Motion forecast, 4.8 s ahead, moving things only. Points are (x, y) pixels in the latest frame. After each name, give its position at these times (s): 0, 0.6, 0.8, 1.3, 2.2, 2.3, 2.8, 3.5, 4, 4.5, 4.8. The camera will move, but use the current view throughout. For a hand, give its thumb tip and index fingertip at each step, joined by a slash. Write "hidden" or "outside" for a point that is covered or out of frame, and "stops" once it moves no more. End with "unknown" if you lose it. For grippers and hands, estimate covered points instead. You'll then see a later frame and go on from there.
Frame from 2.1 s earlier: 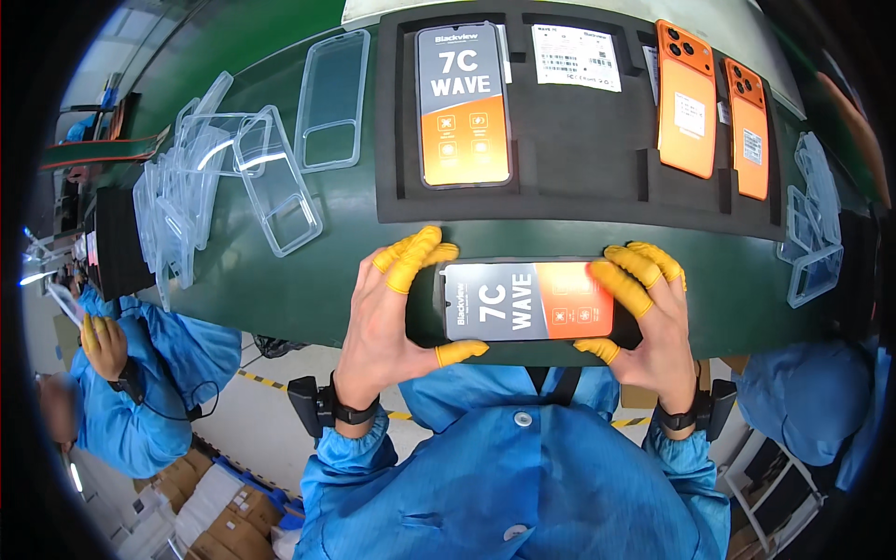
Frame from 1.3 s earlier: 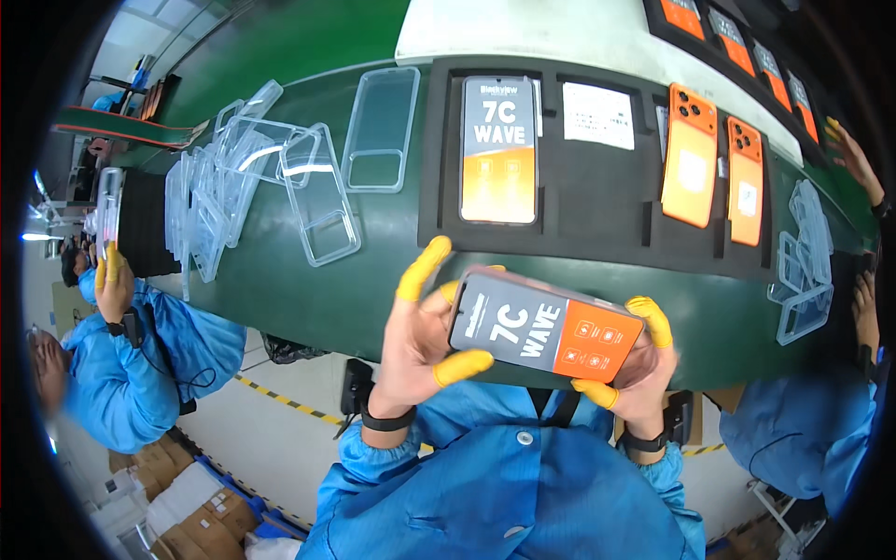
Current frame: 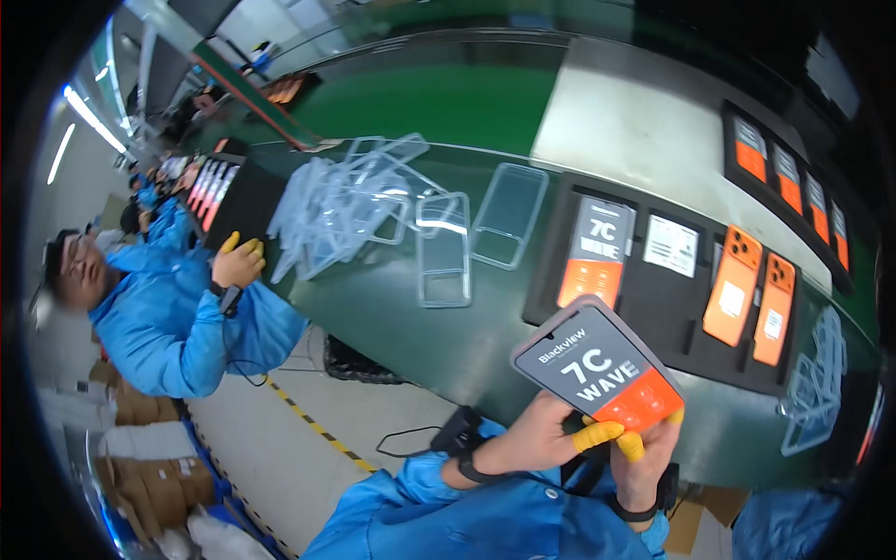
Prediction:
orange 7C Wave smartphone: (598, 370) (564, 373) (540, 357) (673, 285) (660, 278) stops
orange 7C Wave smartphone: (732, 286) (732, 286) (732, 286) (732, 286) (732, 286) (732, 286) (732, 286) (728, 279) (718, 336) (596, 433) (590, 417)
clear phone case: hidden hidden hidden hidden hidden (811, 379) (742, 367) (578, 412) (590, 404) stops
left hand: (606, 442)/(615, 391) (578, 413)/(579, 379) (554, 416)/(566, 382) (551, 390)/(560, 335) (522, 392)/(528, 353) (523, 390)/(528, 352) (541, 388)/(544, 347) (550, 406)/(558, 375) (553, 402)/(550, 342) (564, 441)/(596, 407) (550, 430)/(590, 390)
right hand: (625, 434)/(659, 381) (587, 437)/(620, 379) (632, 474)/(643, 380) (686, 315)/(692, 309) (821, 376)/(830, 373) (822, 382)/(831, 377) (778, 414)/(788, 393) (710, 296)/(740, 289) (762, 353)/(714, 328) (649, 437)/(622, 429) (624, 465)/(667, 406)

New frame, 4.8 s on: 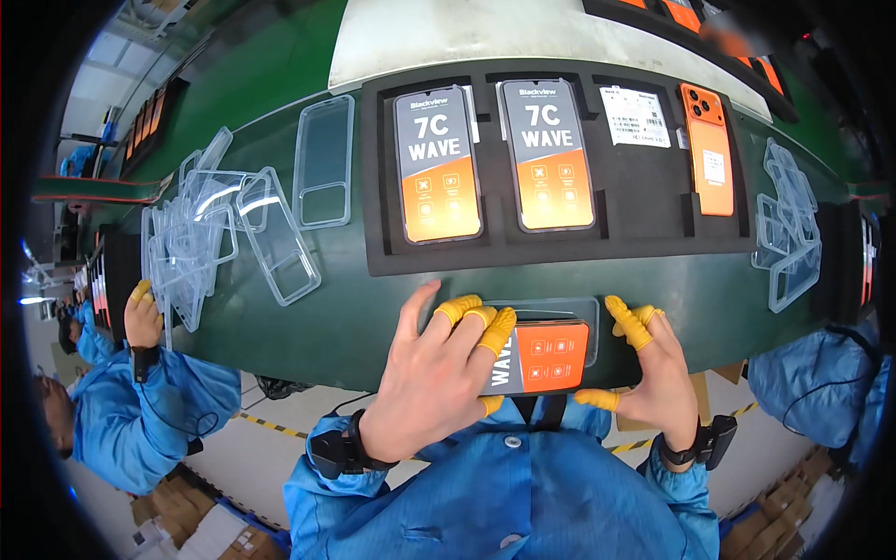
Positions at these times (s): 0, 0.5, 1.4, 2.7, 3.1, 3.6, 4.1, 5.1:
orange 7C Wave smartphone: (515, 357) (531, 346) (531, 345) (534, 339) (537, 341) (538, 306) (548, 297) (467, 308)
clear phone case: (525, 326) (530, 341) (531, 341) (535, 338) (538, 340) (538, 302) (547, 292) (466, 301)
left hand: (480, 383)/(504, 324) (501, 382)/(513, 316) (464, 388)/(450, 347) (475, 376)/(459, 301) (479, 370)/(461, 301) (460, 336)/(452, 282) (472, 365)/(427, 275) (514, 334)/(498, 269)
right hand: (586, 391)/(614, 307) (588, 384)/(606, 302) (600, 379)/(597, 311) (604, 376)/(608, 301) (601, 367)/(615, 299) (590, 356)/(612, 285) (596, 331)/(626, 270) (538, 352)/(562, 276)

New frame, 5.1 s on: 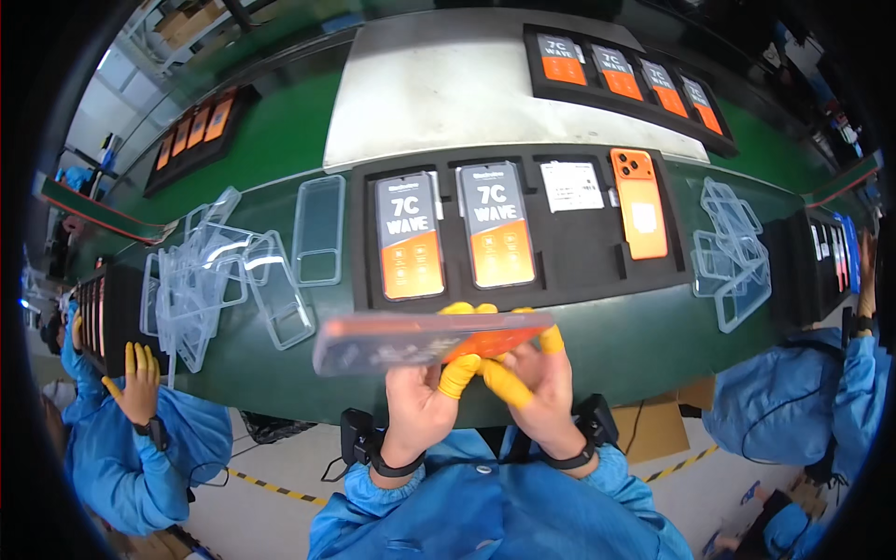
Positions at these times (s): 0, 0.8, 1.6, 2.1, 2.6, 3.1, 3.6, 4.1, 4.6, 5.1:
orange 7C Wave smartphone: (434, 343) (588, 213) (582, 220) stops
orange 7C Wave smartphone: (638, 203) (638, 203) (638, 203) (638, 203) (647, 191) (588, 331) (510, 425) (504, 393) (513, 390) (505, 387)
clear phone case: (434, 340) (588, 213) (582, 220) stops
clear phone case: hidden hidden (717, 213) (490, 367) (436, 389) (504, 371) (509, 372) (509, 372) (515, 381) (506, 381)
left hand: (472, 365)/(458, 316) (455, 409)/(451, 351) (432, 418)/(421, 373) (436, 372)/(457, 364) (448, 448)/(441, 409) (505, 430)/(511, 415) (476, 437)/(496, 396) (465, 411)/(501, 359) (478, 429)/(498, 351) (453, 417)/(468, 343)
right hand: (492, 378)/(507, 318) (613, 247)/(619, 228) (739, 264)/(740, 245) (593, 354)/(577, 334) (642, 219)/(671, 190) (658, 337)/(598, 327) (552, 399)/(518, 415) (551, 440)/(583, 361) (556, 445)/(576, 368) (539, 428)/(563, 356)

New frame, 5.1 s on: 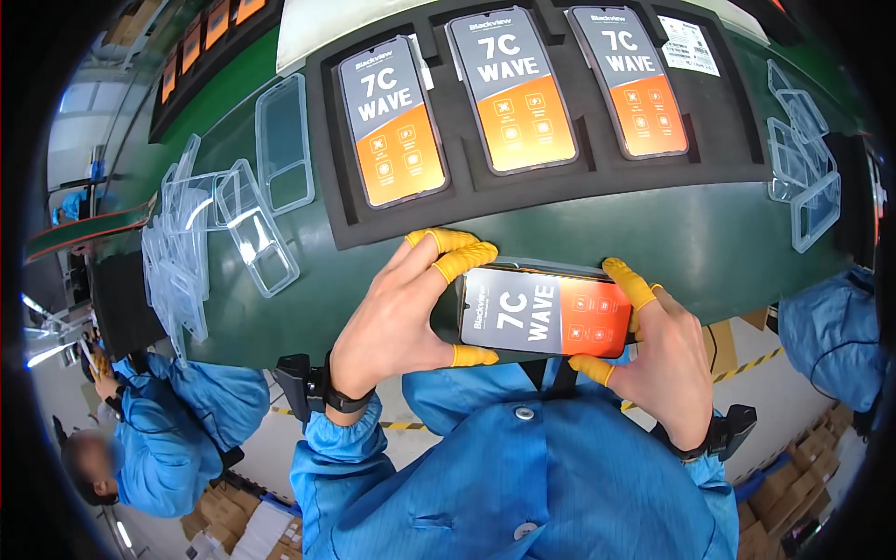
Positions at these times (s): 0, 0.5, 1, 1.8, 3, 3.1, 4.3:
orange 7C Wave smartphone: (545, 311) (548, 306) (557, 317) (531, 260) (525, 239) stops
clear phone case: (545, 304) (548, 302) (557, 316) (530, 258) (519, 240) stops
left hand: (479, 352)/(490, 254) (485, 347)/(489, 249) (502, 360)/(460, 249) (443, 304)/(443, 251) (449, 280)/(406, 212) (447, 279)/(406, 212) (408, 288)/(393, 256)
right hand: (588, 361)/(618, 265) (617, 343)/(618, 267) (598, 354)/(618, 268) (582, 323)/(595, 222) (586, 321)/(607, 201) (592, 324)/(608, 202) (604, 323)/(618, 226)

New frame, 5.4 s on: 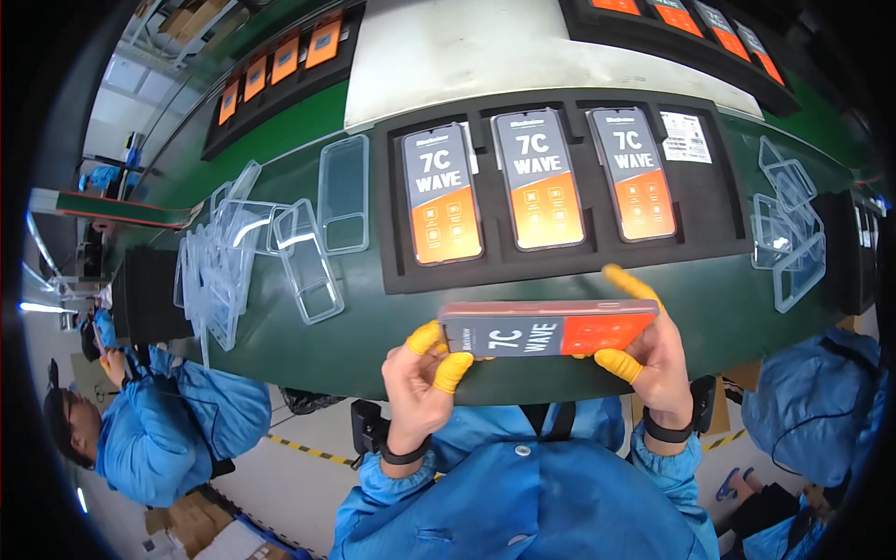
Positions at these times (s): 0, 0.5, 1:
orange 7C Wave smartphone: (546, 329) (548, 310) (492, 293)
clear phone case: (546, 325) (548, 307) (492, 292)
left hand: (465, 358)/(453, 318) (462, 335)/(447, 295) (506, 340)/(501, 306)
right hand: (597, 354)/(614, 269) (588, 348)/(594, 298) (564, 363)/(559, 301)

